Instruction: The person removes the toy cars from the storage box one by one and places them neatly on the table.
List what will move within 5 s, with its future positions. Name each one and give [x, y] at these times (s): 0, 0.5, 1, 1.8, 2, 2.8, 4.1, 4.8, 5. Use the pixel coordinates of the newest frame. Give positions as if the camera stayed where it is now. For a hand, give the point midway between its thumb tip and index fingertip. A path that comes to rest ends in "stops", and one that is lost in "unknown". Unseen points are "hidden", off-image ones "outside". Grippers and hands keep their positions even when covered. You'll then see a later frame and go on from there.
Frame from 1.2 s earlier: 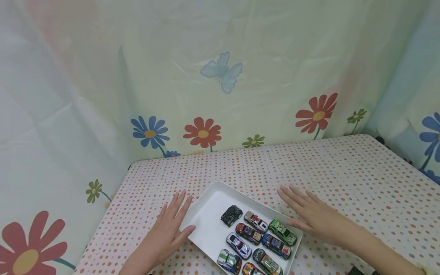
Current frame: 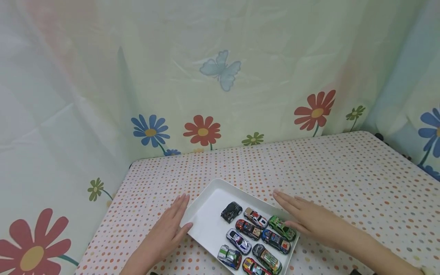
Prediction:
bright green toy car: [281, 228] [281, 228] [281, 228] [281, 228] [272, 223] [271, 224] [274, 225] [271, 184] [271, 186]
right hand: [286, 209] [285, 220] [287, 223] [283, 225] [281, 225] [280, 228] [282, 227] [278, 185] [279, 185]

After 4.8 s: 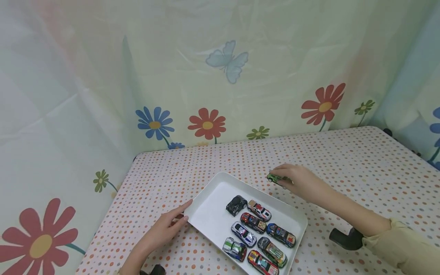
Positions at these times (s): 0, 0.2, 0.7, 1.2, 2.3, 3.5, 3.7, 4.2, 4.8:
bright green toy car: [277, 179] [277, 180] [277, 188] stops
right hand: [284, 180] [285, 180] [283, 187] [283, 190] [282, 210] [283, 237] [283, 237] [283, 235] [284, 229]

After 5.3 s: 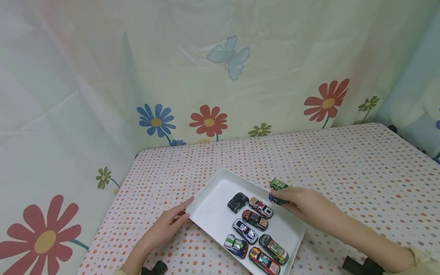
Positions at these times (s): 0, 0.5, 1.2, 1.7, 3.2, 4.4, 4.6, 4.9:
dark blue toy car: [278, 199] [288, 175] [287, 176] [288, 178] stops
right hand: [287, 200] [295, 177] [294, 176] [294, 179] [274, 241] [275, 249] stops

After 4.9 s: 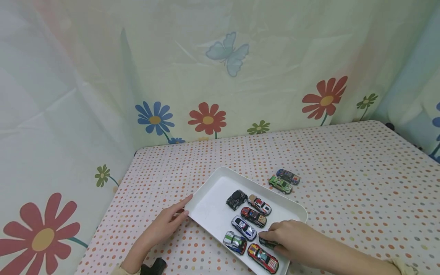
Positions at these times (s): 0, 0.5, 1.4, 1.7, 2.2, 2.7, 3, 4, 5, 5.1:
olive green patterned toy car: [269, 242] [268, 225] [294, 163] [293, 166] stops
right hand: [277, 244] [277, 228] [302, 163] [302, 165] [300, 168] [298, 161] [289, 174] [265, 203] [271, 208] [272, 208]

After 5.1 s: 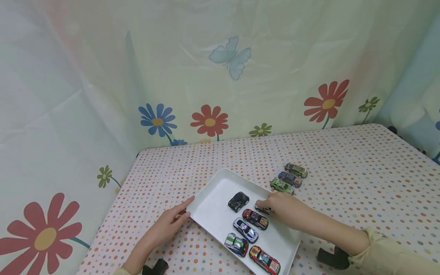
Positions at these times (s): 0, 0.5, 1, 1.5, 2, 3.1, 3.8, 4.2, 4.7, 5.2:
white and red toy car: [263, 208] [268, 210] [290, 172] [304, 159] stops
right hand: [274, 210] [276, 210] [295, 172] [310, 159] [310, 160] [309, 155] [267, 212] [262, 217] [265, 221] [266, 220]

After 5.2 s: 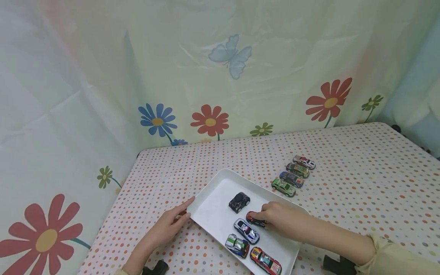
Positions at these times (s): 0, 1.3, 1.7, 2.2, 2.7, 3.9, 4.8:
dark red and black toy car: [257, 220] [295, 189] [309, 197] [309, 201] stops
right hand: [267, 221] [306, 191] [320, 199] [319, 202] [317, 201] [265, 260] [273, 257]

